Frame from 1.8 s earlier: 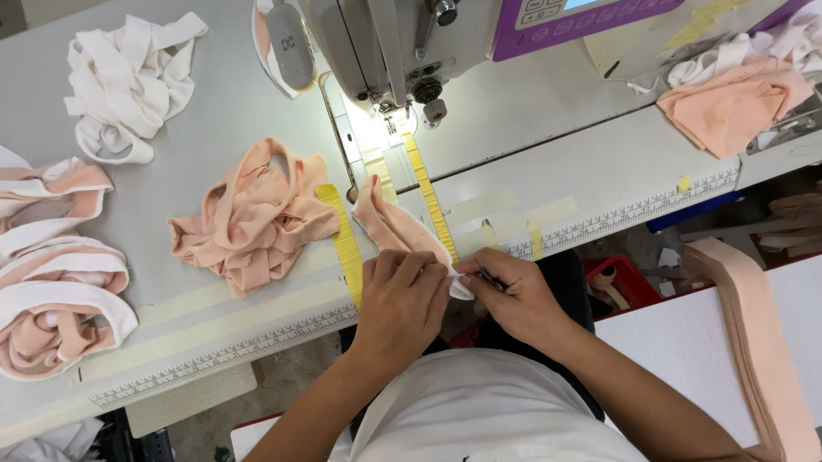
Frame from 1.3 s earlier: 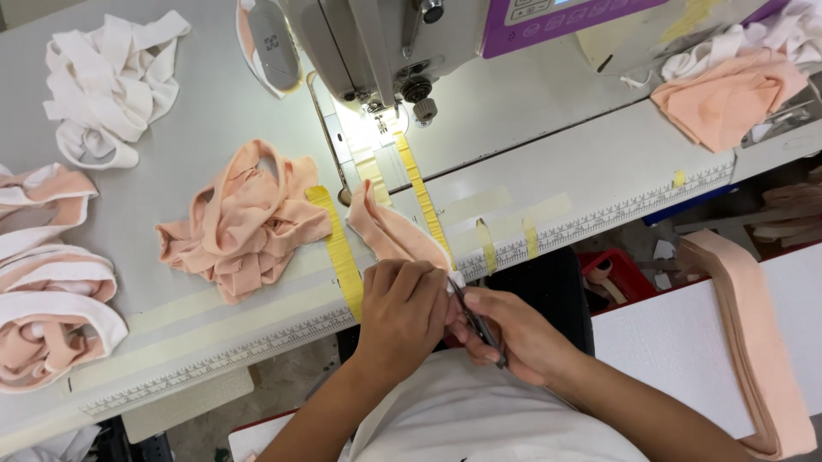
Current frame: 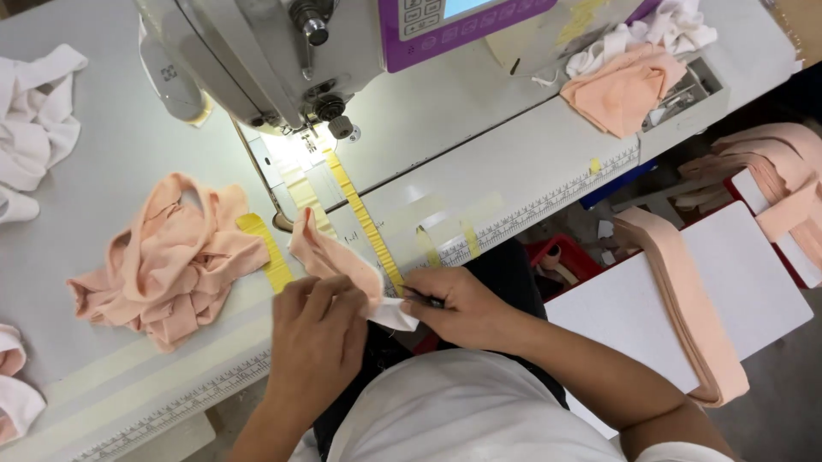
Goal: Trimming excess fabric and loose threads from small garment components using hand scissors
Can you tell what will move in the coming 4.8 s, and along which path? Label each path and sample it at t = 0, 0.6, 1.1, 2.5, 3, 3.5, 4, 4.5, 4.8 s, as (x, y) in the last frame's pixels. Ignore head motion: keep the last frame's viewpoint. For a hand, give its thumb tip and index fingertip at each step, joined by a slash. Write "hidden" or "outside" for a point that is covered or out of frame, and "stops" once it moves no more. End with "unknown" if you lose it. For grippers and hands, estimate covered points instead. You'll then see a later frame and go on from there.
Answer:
peach and white fabric band: (349, 267) (361, 270) (349, 272) (359, 278) (348, 255) (354, 247) stops
black thread snips: (426, 299) (445, 310) (453, 305) (424, 259) (433, 277) (458, 290) (436, 317) stops
left hand: (362, 307)/(361, 301) (406, 295)/(408, 291) (389, 290)/(398, 289) (313, 250)/(313, 251) (379, 302)/(352, 297) (392, 277)/(394, 276) (396, 278)/(400, 275) stops
right hand: (406, 298)/(402, 307) (428, 307)/(419, 309) (438, 315)/(427, 304) (406, 266)/(402, 260) (417, 279)/(422, 287) (442, 302)/(429, 290) (421, 287)/(412, 321) stops

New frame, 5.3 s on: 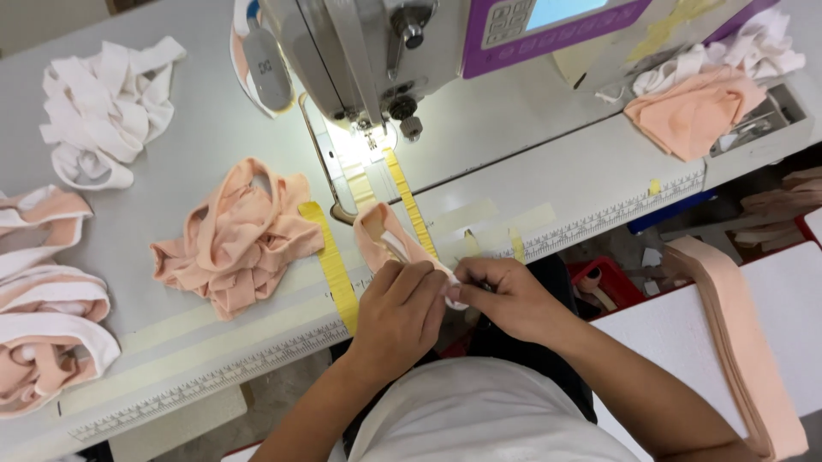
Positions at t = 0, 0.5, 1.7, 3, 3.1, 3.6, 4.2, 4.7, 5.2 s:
peach and white fabric band: (403, 244) (409, 263) (417, 256) (474, 307) (477, 289) (460, 264) (461, 271) (461, 256) (459, 252)
black thread snips: (478, 284) (481, 306) (487, 332) (542, 275) (536, 270) (501, 232) (505, 249) (465, 286) (463, 286)
left hand: (442, 285)/(442, 278) (454, 323)/(423, 300) (449, 298)/(459, 295) (442, 261)/(470, 228) (434, 255)/(454, 210) (446, 257)/(447, 259) (442, 265)/(449, 266) (431, 269)/(442, 271) (434, 276)/(444, 271)
right hand: (450, 288)/(446, 292) (456, 307)/(468, 316) (477, 304)/(468, 337) (497, 293)/(511, 304) (493, 294)/(497, 289) (462, 252)/(459, 242) (464, 258)/(462, 252) (465, 299)/(463, 316) (463, 295)/(455, 310)

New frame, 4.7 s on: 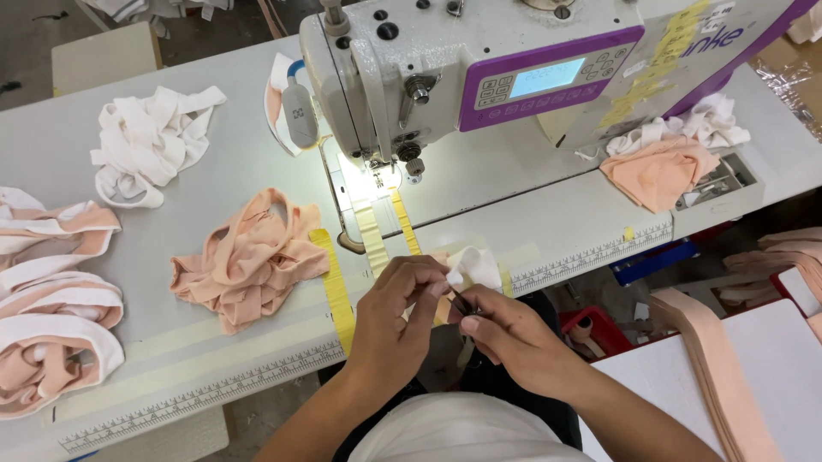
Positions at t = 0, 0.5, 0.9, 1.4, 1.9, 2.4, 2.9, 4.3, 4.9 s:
peach and white fabric band: (462, 275) (460, 271) (462, 271) (464, 271) (423, 256) (385, 270) (393, 268) (398, 274) (409, 274)
black thread snips: (465, 305) (463, 306) (465, 314) (465, 308) (471, 221) (443, 301) (470, 326) (469, 315) (472, 345)
left hand: (435, 285)/(445, 288) (437, 292)/(446, 289) (434, 292)/(443, 289) (442, 295)/(450, 300) (366, 238)/(370, 228) (402, 320)/(388, 310) (421, 294)/(422, 295) (443, 321)/(421, 304) (435, 305)/(441, 308)
right hand: (464, 317)/(462, 334) (463, 313)/(455, 329) (467, 317)/(451, 331) (467, 311)/(456, 330) (452, 235)/(463, 239) (442, 307)/(437, 295) (463, 325)/(442, 322) (448, 318)/(445, 323) (463, 318)/(449, 349)

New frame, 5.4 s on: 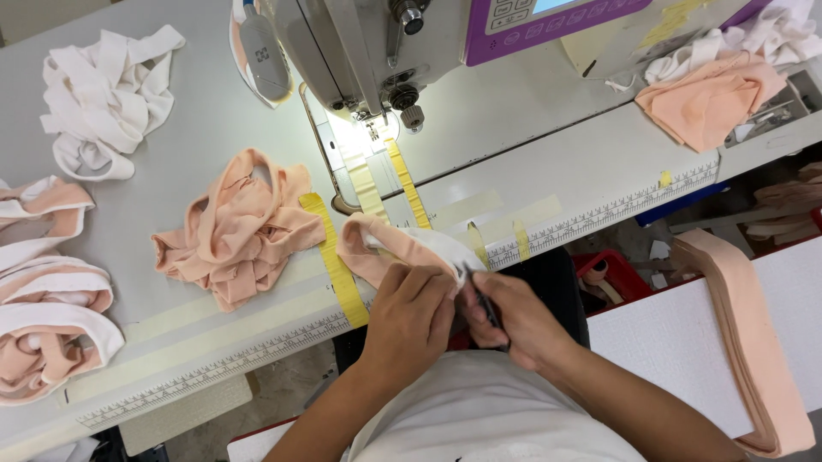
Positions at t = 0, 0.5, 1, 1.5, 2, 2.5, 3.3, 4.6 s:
peach and white fabric band: (408, 249) (404, 258) (408, 251) (408, 251) (412, 250) (418, 265) (397, 263) (450, 299)
black thread snips: (485, 305) (478, 289) (488, 296) (503, 279) (484, 320) (505, 284) (460, 262) (493, 266)
left hand: (446, 290)/(454, 290) (387, 289)/(387, 282) (455, 293)/(453, 283) (451, 286)/(452, 286) (450, 285)/(456, 280) (449, 308)/(454, 309) (406, 297)/(388, 281) (451, 284)/(445, 282)
right hand: (474, 272)/(472, 303) (457, 292)/(450, 297) (471, 299)/(457, 291) (479, 282)/(473, 264) (474, 301)/(461, 320) (505, 270)/(487, 283) (434, 266)/(428, 267) (456, 270)/(451, 285)

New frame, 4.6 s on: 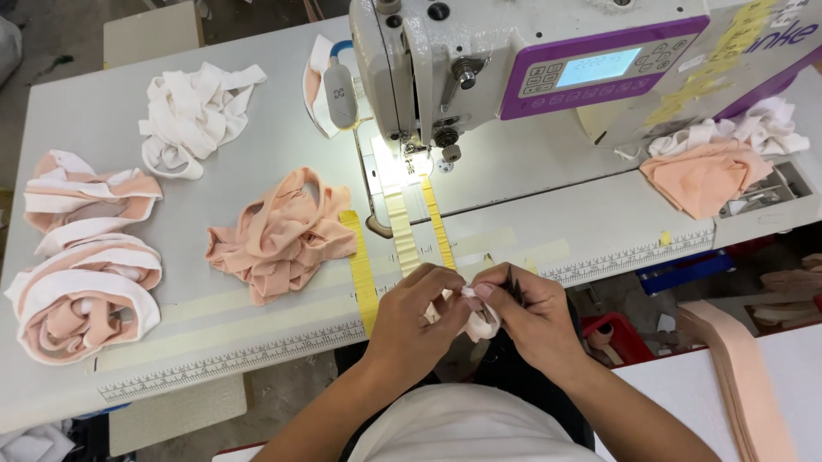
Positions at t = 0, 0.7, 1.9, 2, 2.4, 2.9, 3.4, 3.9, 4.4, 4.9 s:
peach and white fabric band: (470, 312) (470, 304) (474, 306) (475, 305) (476, 309) (476, 308) (476, 308) (432, 245) (418, 260) (414, 257)
black thread snips: (512, 286) (496, 351) (483, 323) (483, 322) (483, 328) (482, 325) (482, 324) (502, 245) (493, 293) (464, 327)
left hand: (473, 299)/(467, 297) (453, 305)/(459, 300) (459, 311)/(466, 317) (456, 313)/(467, 321) (458, 316)/(467, 330) (463, 318)/(466, 326) (464, 317)/(470, 327) (387, 204)/(381, 201) (437, 302)/(418, 286) (435, 285)/(436, 284)
right hand: (479, 287)/(473, 300) (491, 322)/(468, 356) (487, 325)/(471, 349) (488, 326)/(467, 343) (491, 325)/(478, 357) (490, 333)/(454, 324) (487, 326)/(470, 347) (476, 237)/(482, 241) (478, 294)/(478, 282) (456, 298)/(443, 314)

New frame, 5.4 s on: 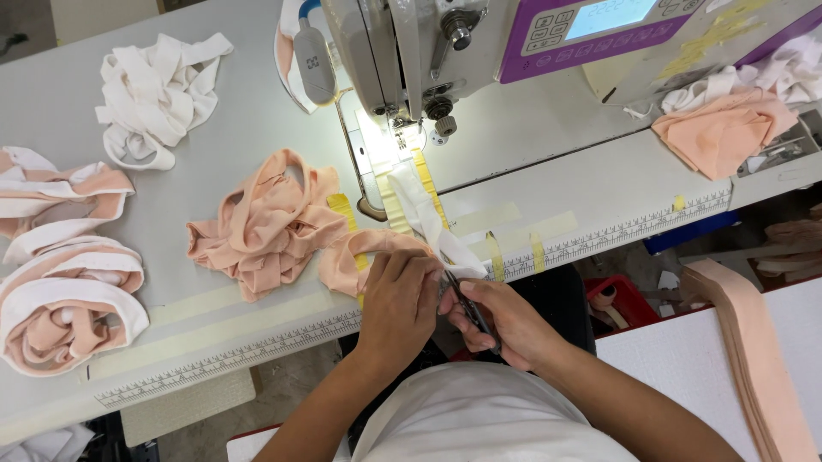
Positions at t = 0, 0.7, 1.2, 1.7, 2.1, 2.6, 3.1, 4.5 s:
peach and white fabric band: (414, 244) (413, 244) (406, 247) (411, 250) (413, 252) (418, 253) (417, 253) (470, 242)
black thread snips: (470, 309) (467, 311) (465, 272) (485, 287) (494, 284) (474, 311) (497, 292) (414, 239)
left hand: (435, 269)/(437, 273) (432, 273)/(435, 278) (429, 276)/(429, 277) (448, 285)/(443, 280) (452, 284)/(452, 287) (448, 282)/(452, 281) (445, 289)/(452, 290) (386, 215)/(392, 202)
right hand: (464, 283)/(446, 302) (458, 283)/(449, 309) (441, 275)/(444, 281) (460, 286)/(460, 298) (469, 285)/(466, 299) (469, 303)/(458, 324) (491, 277)/(480, 299) (370, 280)/(365, 249)

